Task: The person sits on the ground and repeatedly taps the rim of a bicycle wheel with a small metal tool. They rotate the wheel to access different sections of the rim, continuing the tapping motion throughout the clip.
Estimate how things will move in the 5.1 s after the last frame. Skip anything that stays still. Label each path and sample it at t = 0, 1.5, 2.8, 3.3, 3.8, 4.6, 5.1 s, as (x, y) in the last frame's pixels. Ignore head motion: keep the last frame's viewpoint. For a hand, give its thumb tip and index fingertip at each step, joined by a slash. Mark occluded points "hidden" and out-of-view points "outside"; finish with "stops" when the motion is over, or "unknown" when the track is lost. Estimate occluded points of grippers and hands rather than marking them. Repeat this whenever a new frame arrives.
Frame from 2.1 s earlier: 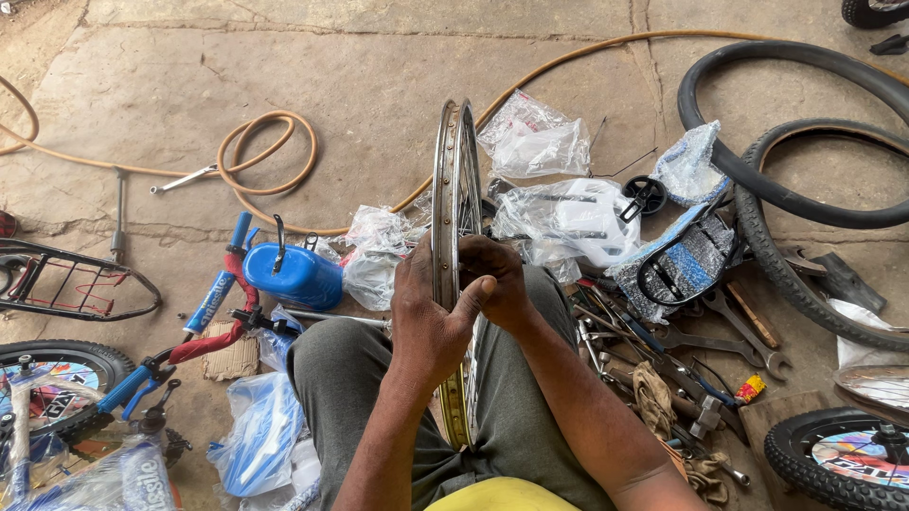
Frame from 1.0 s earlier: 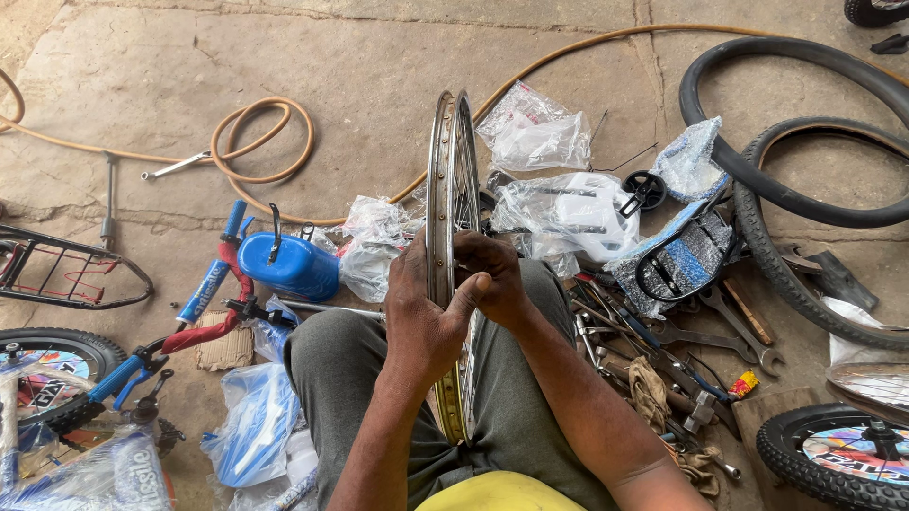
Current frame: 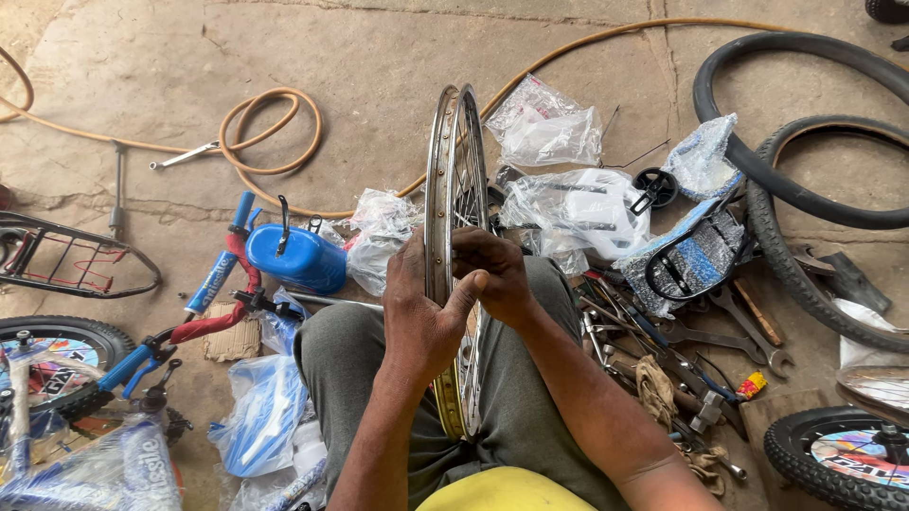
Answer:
right hand: (470, 273)/(449, 244) (452, 263)/(442, 240) (424, 270)/(439, 243) (430, 256)/(460, 268) (446, 268)/(446, 254) (454, 261)/(445, 240) (469, 245)/(463, 233)

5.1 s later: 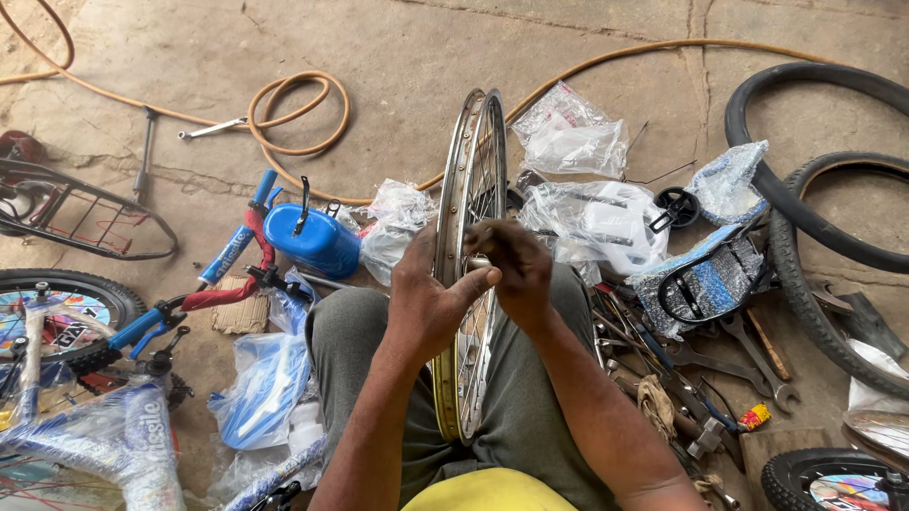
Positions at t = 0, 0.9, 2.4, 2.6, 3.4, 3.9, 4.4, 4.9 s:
silver spoked bicycle wheel without tire: (469, 265) (473, 275) (459, 234) (463, 231) (455, 233) (459, 252) (459, 259) (448, 256)
left hand: (501, 277)/(463, 237) (496, 292)/(451, 217) (498, 243)/(454, 175) (504, 245)/(458, 176) (493, 238)/(447, 167) (482, 234)/(445, 181) (485, 225)/(462, 198) (477, 219)/(445, 199)
right hand: (488, 243)/(483, 231) (465, 274)/(448, 241) (464, 254)/(466, 218) (459, 231)/(471, 206) (499, 243)/(455, 229) (449, 264)/(447, 261) (489, 266)/(487, 259) (457, 270)/(452, 272)

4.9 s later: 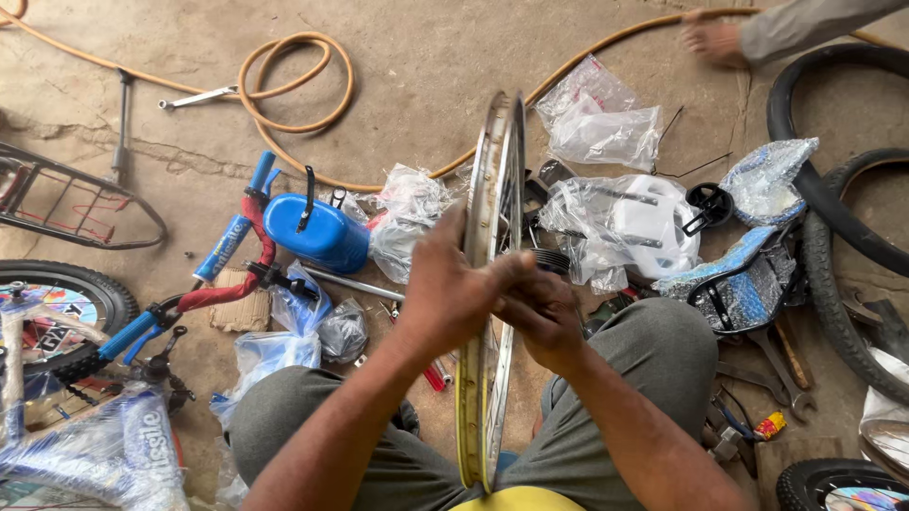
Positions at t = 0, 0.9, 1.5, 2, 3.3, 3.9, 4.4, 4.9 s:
silver spoked bicycle wheel without tire: (490, 290) (497, 216) (489, 234) (496, 233) (496, 235) (499, 251) (497, 250) (491, 257)
left hand: (531, 256)/(490, 225) (504, 249)/(484, 206) (516, 258)/(471, 181) (535, 261)/(491, 179) (529, 267)/(486, 179) (537, 282)/(495, 180) (543, 277)/(494, 181) (535, 269)/(487, 184)
right hand: (497, 302)/(491, 303) (510, 238)/(503, 224) (489, 259)/(480, 233) (479, 249)/(497, 237) (518, 216)/(514, 203) (483, 264)/(481, 239) (483, 244)/(504, 221) (512, 255)/(498, 225)

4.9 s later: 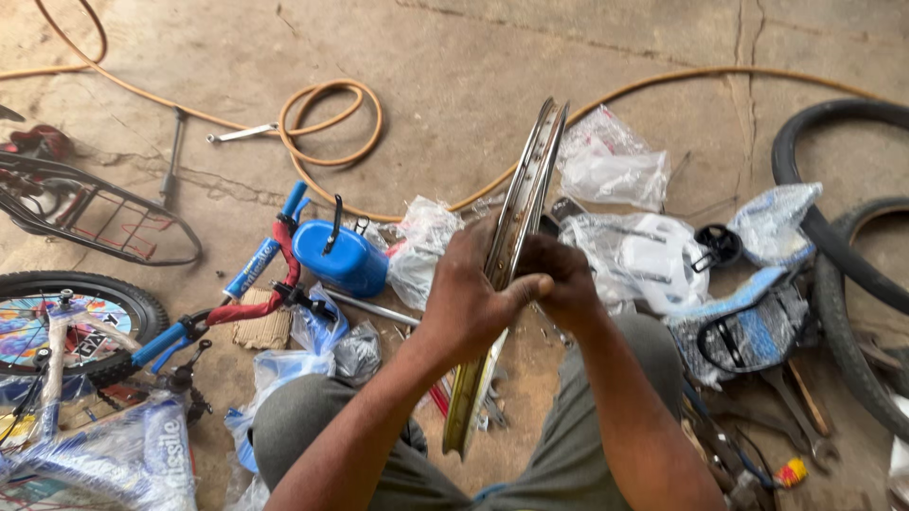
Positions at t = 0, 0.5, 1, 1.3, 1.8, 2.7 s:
left hand: (543, 289)/(501, 211) (531, 288)/(504, 220) (535, 292)/(497, 213) (520, 276)/(496, 231) (516, 278)/(492, 223) (523, 287)/(489, 228)
right hand: (523, 278)/(510, 250) (512, 266)/(484, 229) (479, 257)/(496, 248) (481, 257)/(480, 245) (486, 263)/(484, 247) (516, 248)/(514, 239)

